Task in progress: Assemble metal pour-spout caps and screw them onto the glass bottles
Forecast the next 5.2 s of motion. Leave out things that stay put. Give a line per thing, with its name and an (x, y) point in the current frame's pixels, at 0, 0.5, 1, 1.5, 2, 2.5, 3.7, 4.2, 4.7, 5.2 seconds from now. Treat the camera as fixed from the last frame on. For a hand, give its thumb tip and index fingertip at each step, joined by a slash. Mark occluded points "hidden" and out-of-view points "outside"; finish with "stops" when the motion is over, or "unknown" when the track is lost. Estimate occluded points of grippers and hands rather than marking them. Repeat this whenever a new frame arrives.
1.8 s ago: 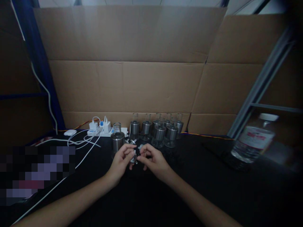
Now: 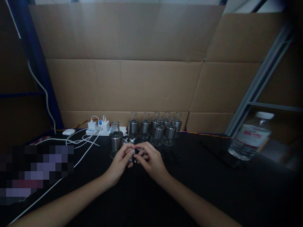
left hand: (135, 150)/(136, 149) (135, 151)/(136, 147) (136, 152)/(136, 146) (136, 153)/(137, 148) (137, 154)/(136, 149) (138, 156)/(138, 151) (137, 156)/(138, 146) (136, 153)/(138, 145) stops
right hand: (136, 155)/(134, 148) (136, 153)/(136, 149) (139, 150)/(137, 147) (139, 150)/(138, 147) (139, 151)/(139, 148) (140, 149)/(140, 147) (139, 150)/(138, 149) (138, 157)/(137, 147) (138, 160)/(136, 148) (138, 159)/(135, 149)

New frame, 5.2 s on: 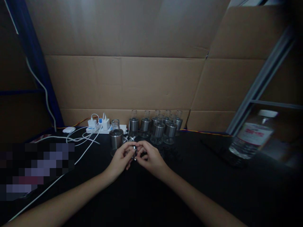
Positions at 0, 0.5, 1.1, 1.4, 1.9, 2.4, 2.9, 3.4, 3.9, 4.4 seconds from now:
right hand: (138, 157)/(135, 147) (136, 153)/(136, 148) (136, 153)/(136, 147) (136, 153)/(136, 148) (137, 152)/(134, 145) (136, 153)/(134, 146) (137, 151)/(137, 148) (136, 151)/(134, 155) (137, 149)/(134, 158) (140, 147)/(137, 155)

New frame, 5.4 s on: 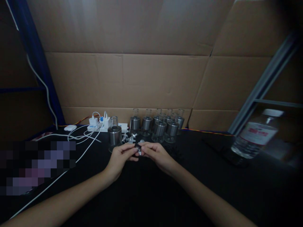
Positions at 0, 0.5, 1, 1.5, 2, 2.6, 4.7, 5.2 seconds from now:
smartphone: (41, 166) (41, 166) (41, 166) (41, 166) (41, 166) (41, 166) (40, 169) (32, 162)
left hand: (138, 149)/(140, 146) (137, 148)/(142, 149) (137, 149)/(141, 148) (136, 148)/(139, 148) (135, 146)/(139, 148) (136, 147)/(140, 147) (68, 152)/(70, 137) (57, 145)/(55, 135)
right hand: (143, 148)/(142, 155) (142, 151)/(141, 156) (141, 149)/(141, 156) (142, 149)/(140, 156) (144, 146)/(141, 153) (143, 147)/(142, 156) (144, 144)/(139, 143) (144, 144)/(141, 151)

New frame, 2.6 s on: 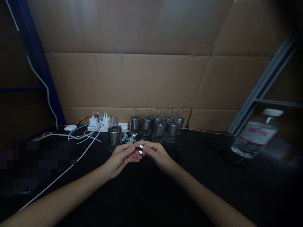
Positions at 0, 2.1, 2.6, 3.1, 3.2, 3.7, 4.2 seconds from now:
smartphone: (41, 167) (41, 168) (33, 161) (36, 155) stops
left hand: (136, 146)/(140, 147) (68, 152)/(70, 137) (58, 145)/(56, 135) unknown
right hand: (143, 147)/(142, 155) (144, 143)/(139, 143) (143, 144)/(141, 150) (143, 144)/(143, 154) (144, 144)/(143, 153) (148, 141)/(148, 148) (147, 140)/(148, 148)

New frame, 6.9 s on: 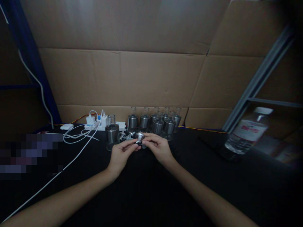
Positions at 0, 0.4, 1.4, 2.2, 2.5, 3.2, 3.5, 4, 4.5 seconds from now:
metal pour spout: (140, 137) (140, 139) (139, 139) (141, 143) (137, 143) (137, 143) (136, 141) (135, 144) (139, 148)
black stopper: hidden hidden hidden hidden hidden hidden (159, 152) (158, 151) (160, 130)
left hand: (137, 145)/(139, 139) (138, 145)/(139, 140) (139, 147)/(140, 142) (137, 146)/(137, 138) (136, 144)/(137, 139) (137, 144)/(137, 140) (137, 143)/(137, 140) (139, 146)/(136, 144) (143, 153)/(141, 144)
right hand: (144, 141)/(142, 141) (144, 141)/(143, 142) (143, 143)/(141, 138) (140, 150)/(138, 133) (139, 157)/(136, 136) (140, 153)/(135, 136) (156, 137)/(152, 132) (158, 154)/(158, 147) (161, 132)/(159, 129)

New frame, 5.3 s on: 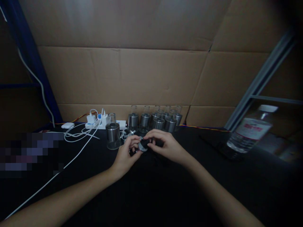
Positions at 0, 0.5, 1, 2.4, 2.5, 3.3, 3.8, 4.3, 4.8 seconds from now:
left hand: (142, 150)/(140, 139) (142, 150)/(141, 138) (141, 148)/(140, 139) (141, 148)/(138, 141) (141, 148)/(138, 141) (140, 147)/(141, 141) (142, 146)/(142, 139) (142, 149)/(141, 140) (140, 144)/(141, 138)
right hand: (151, 142)/(145, 138) (151, 142)/(144, 140) (150, 145)/(145, 141) (148, 147)/(144, 147) (148, 146)/(144, 146) (143, 148)/(141, 141) (146, 146)/(140, 141) (145, 147)/(142, 140) (145, 147)/(140, 137)

